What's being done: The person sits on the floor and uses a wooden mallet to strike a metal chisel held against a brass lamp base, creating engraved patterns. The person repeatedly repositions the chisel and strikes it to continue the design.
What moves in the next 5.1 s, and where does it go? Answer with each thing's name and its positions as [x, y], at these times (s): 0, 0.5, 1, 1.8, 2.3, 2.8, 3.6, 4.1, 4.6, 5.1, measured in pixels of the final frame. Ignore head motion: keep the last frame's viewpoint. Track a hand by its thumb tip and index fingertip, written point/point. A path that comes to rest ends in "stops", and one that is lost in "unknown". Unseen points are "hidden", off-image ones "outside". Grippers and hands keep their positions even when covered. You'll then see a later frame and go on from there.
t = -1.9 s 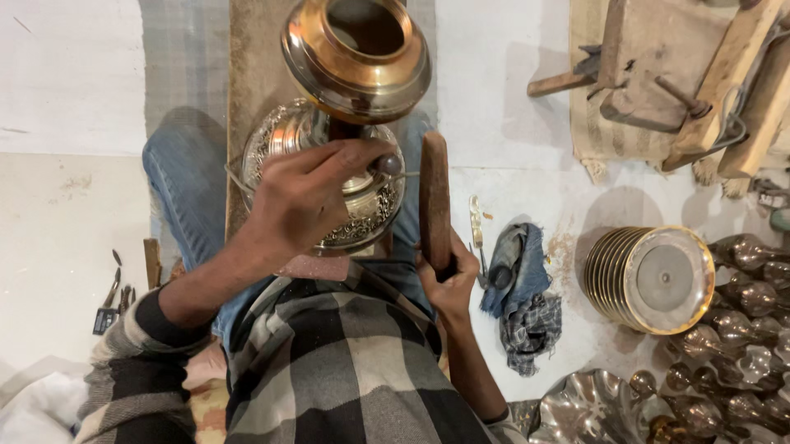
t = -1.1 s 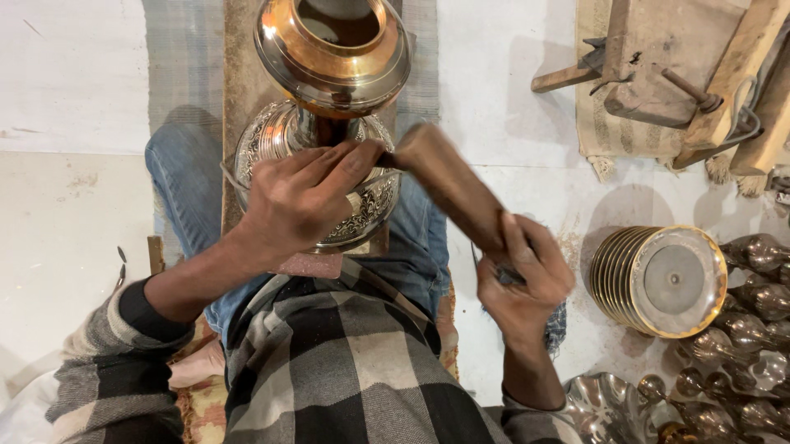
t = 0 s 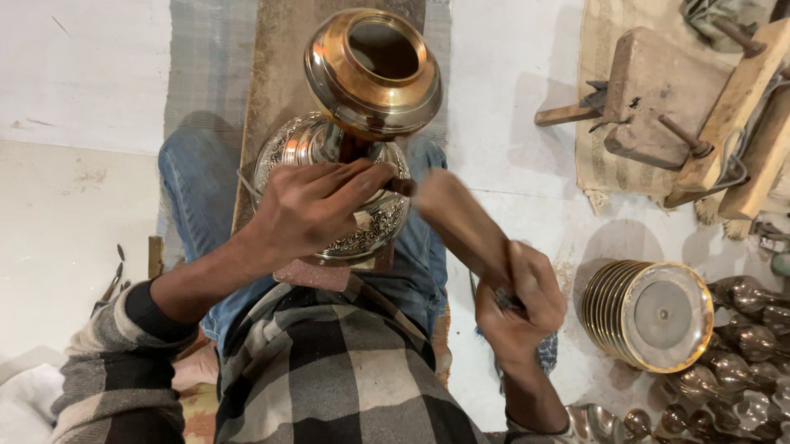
wooden mallet: [469, 232] [497, 242] [523, 250] [513, 254] [519, 256] [475, 246] [517, 272] [497, 257] [484, 250] [494, 237]
metal chisel: [395, 185] [415, 195] [419, 193] [412, 197] [418, 204] [407, 200] [413, 204] [419, 209] [410, 203] [413, 193]
engraved brass lamp base: [348, 146] [365, 146] [373, 147] [375, 150] [383, 150] [389, 152] [398, 155] [405, 157] [406, 158] [415, 158]
left hand: [361, 179]/[387, 167] [373, 178]/[404, 176] [374, 177]/[405, 175] [367, 178]/[405, 178] [386, 177]/[415, 183] [378, 186]/[409, 185] [374, 185]/[415, 188] [383, 196]/[419, 187] [381, 195]/[413, 182] [389, 191]/[422, 172]
right hand: [492, 274]/[510, 244] [505, 276]/[529, 244] [504, 270]/[517, 260] [512, 283]/[548, 250] [524, 288]/[556, 258] [518, 284]/[531, 253] [522, 289]/[555, 263] [534, 286]/[545, 260] [550, 283]/[542, 258] [562, 274]/[549, 242]

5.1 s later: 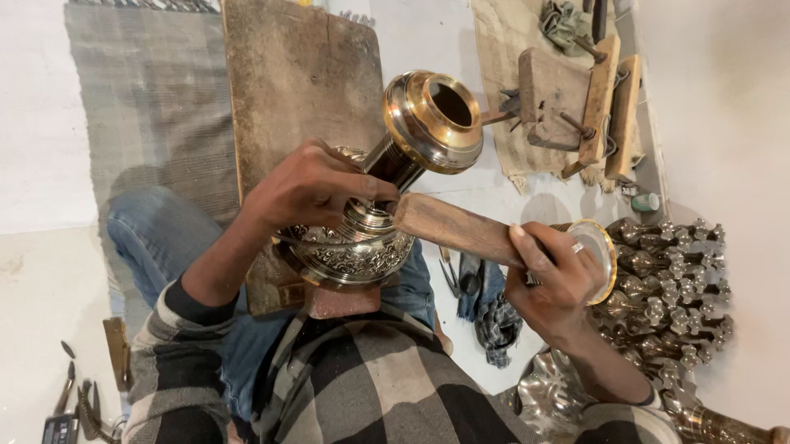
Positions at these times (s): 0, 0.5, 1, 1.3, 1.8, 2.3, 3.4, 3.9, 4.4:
wooden mallet: [463, 231] [483, 235] [498, 238] [477, 237] [458, 233] [446, 228] [401, 182] [390, 195] [396, 208]
metal chisel: [386, 207] [393, 207] [392, 208] [387, 207] [376, 204] [379, 195] [310, 186] stops
engraved brass lamp base: [381, 175] [386, 176] [389, 177] [388, 178] [390, 184] [360, 182] [269, 175] [261, 173] [267, 170]
left hand: [358, 210]/[396, 187] [357, 200]/[399, 191] [354, 196]/[394, 194] [355, 196]/[390, 192] [359, 188]/[393, 191] [360, 194]/[379, 182] [261, 199]/[300, 166] [253, 215]/[283, 171] [260, 211]/[299, 167]
right hand: [522, 248]/[513, 224] [533, 252]/[527, 224] [535, 243]/[542, 225] [530, 242]/[528, 225] [540, 247]/[519, 227] [422, 257]/[426, 247] [416, 222]/[437, 212] [450, 227]/[460, 220] [447, 227]/[453, 213]

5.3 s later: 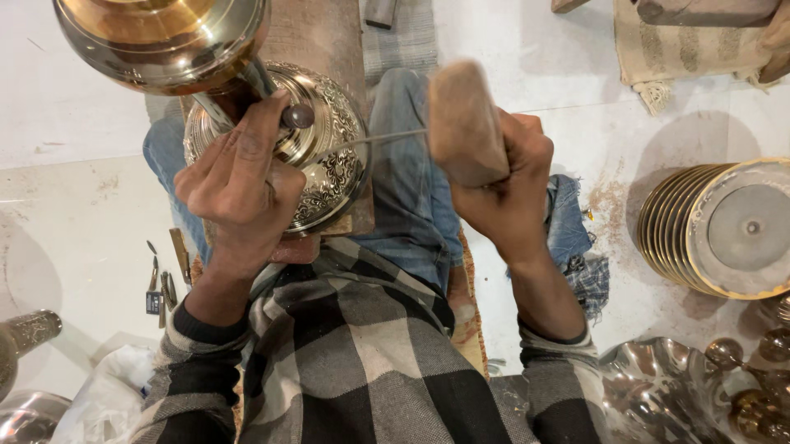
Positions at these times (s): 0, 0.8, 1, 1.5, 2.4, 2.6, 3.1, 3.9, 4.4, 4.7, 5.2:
wooden mallet: [469, 126] [401, 122] [489, 144] [406, 138] [430, 186] [388, 156] [465, 186] [415, 140] [558, 187] [430, 137] [517, 136]
metal chisel: [294, 117] [296, 106] [302, 100] [273, 142] [288, 137] [291, 136] [299, 134] [314, 132] [315, 119] [282, 141] [325, 135]
engraved brass lamp base: [241, 99] [240, 97] [239, 98] [244, 100] [251, 98] [253, 101] [260, 99] [260, 96] [261, 94] [264, 93] [285, 94]
left hand: [259, 150]/[270, 91] [252, 138]/[277, 85] [251, 143]/[273, 82] [239, 143]/[245, 109] [257, 138]/[261, 107] [267, 127]/[262, 114] [256, 142]/[277, 109] [257, 127]/[290, 108] [257, 130]/[287, 96] [261, 112]/[266, 102] [277, 132]/[299, 109]
right hand: [473, 166]/[477, 158] [457, 159]/[463, 152] [465, 160]/[476, 153] [452, 177]/[457, 165] [468, 180]/[477, 166] [465, 184]/[478, 166] [468, 184]/[475, 166] [467, 192]/[477, 178] [462, 171]/[476, 156] [461, 182]/[466, 168] [462, 162]/[480, 161]

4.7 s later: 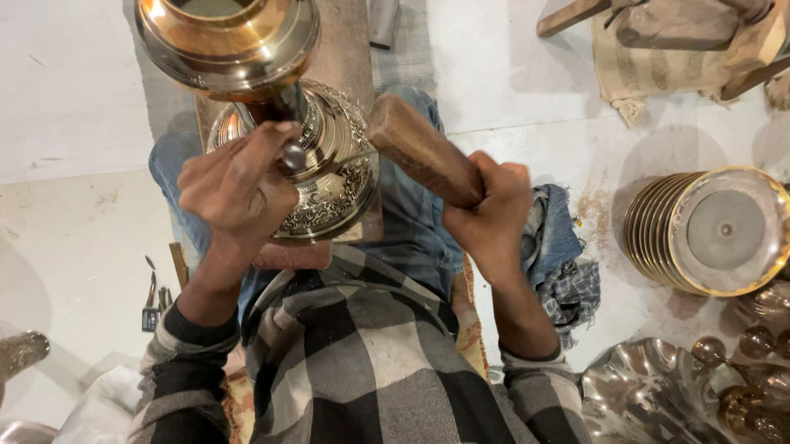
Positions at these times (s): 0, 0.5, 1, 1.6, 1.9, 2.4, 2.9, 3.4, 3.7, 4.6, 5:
wooden mallet: [428, 152] [512, 149] [440, 139] [447, 140] [523, 152] [464, 152] [539, 187] [488, 164] [505, 163] [510, 128] [434, 107]
metal chisel: [290, 155] [331, 149] [334, 138] [354, 132] [375, 137] [371, 137] [383, 143] [381, 144] [320, 133] [420, 132] hidden
engraved brass lamp base: [274, 110] [294, 111] [313, 103] [318, 101] [324, 103] [323, 103] [325, 105] [322, 104] [323, 106] [366, 96] [372, 98]
left hand: [269, 128]/[278, 118] [284, 147]/[309, 124] [311, 127]/[333, 122] [324, 124]/[346, 119] [320, 138]/[353, 120] [323, 131]/[355, 115] [331, 128]/[363, 122] [329, 135]/[357, 126] [290, 118]/[310, 105] [367, 119]/[395, 118] [370, 123]/[397, 122]
right hand: [459, 193]/[464, 180] [461, 174]/[479, 172] [500, 168]/[506, 159] [501, 173]/[511, 160] [494, 162]/[514, 153] [501, 165]/[508, 156] [506, 183]/[521, 177] [504, 173]/[516, 158] [498, 185]/[507, 187] [487, 182]/[515, 162] [519, 164]/[529, 137]

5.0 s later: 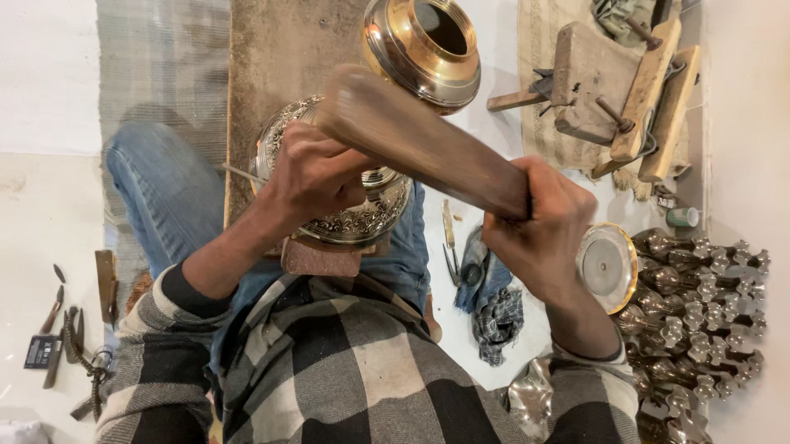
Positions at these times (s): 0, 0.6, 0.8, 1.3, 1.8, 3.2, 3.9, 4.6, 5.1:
wooden mallet: [430, 144] [422, 146] [424, 145] [476, 173] [425, 149] [404, 132] [441, 166] [445, 167] [459, 174]
left hand: [359, 148]/[388, 152] [353, 152]/[389, 154] [359, 150]/[390, 152] [360, 145]/[392, 146] [368, 151]/[395, 151] [361, 148]/[382, 143] [371, 155]/[383, 139] [373, 143]/[387, 151] [383, 132]/[405, 146]
right hand: [494, 200]/[507, 179] [482, 208]/[497, 188] [481, 210]/[495, 190] [483, 205]/[496, 188] [478, 208]/[492, 192] [483, 181]/[492, 162] [485, 195]/[494, 175] [499, 206]/[514, 189] [504, 210]/[520, 197]

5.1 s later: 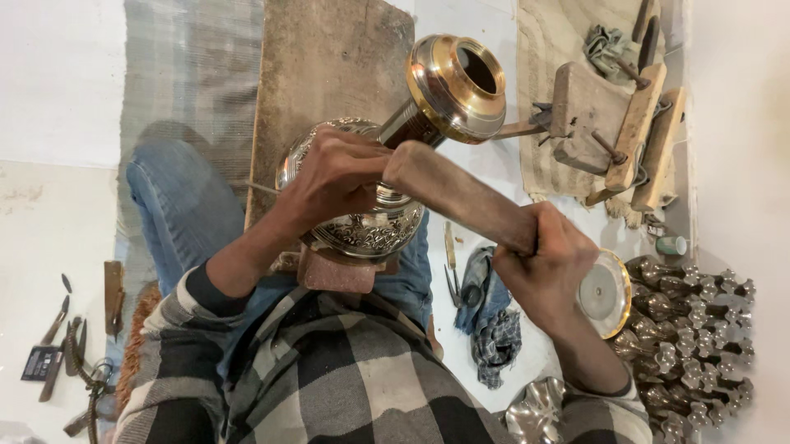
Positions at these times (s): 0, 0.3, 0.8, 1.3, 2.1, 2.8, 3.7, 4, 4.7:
wooden mallet: [463, 197] [471, 207] [535, 232] [522, 217] [524, 202] [589, 226] [519, 219] [609, 249] [545, 213]
metal chisel: hidden hidden [395, 163] [429, 183] [426, 181] [439, 187] [429, 187] [447, 191] [440, 182]
engraved brass lamp base: [391, 148] [392, 149] [395, 151] [407, 155] [411, 155] [415, 156] [414, 156] [415, 157] [421, 157]
left hand: [392, 155]/[413, 169] [409, 158]/[422, 164] [393, 155]/[405, 129] [398, 165]/[434, 160] [401, 161]/[449, 158] [404, 175]/[445, 164] [399, 172]/[444, 171] [409, 163]/[452, 166] [408, 174]/[445, 165]
right hand: [506, 233]/[521, 221] [513, 225]/[523, 218] [477, 240]/[488, 237] [513, 239]/[532, 232] [581, 223]/[584, 211] [569, 230]/[578, 211] [561, 228]/[575, 222] [563, 219]/[575, 229] [544, 238]/[560, 236]

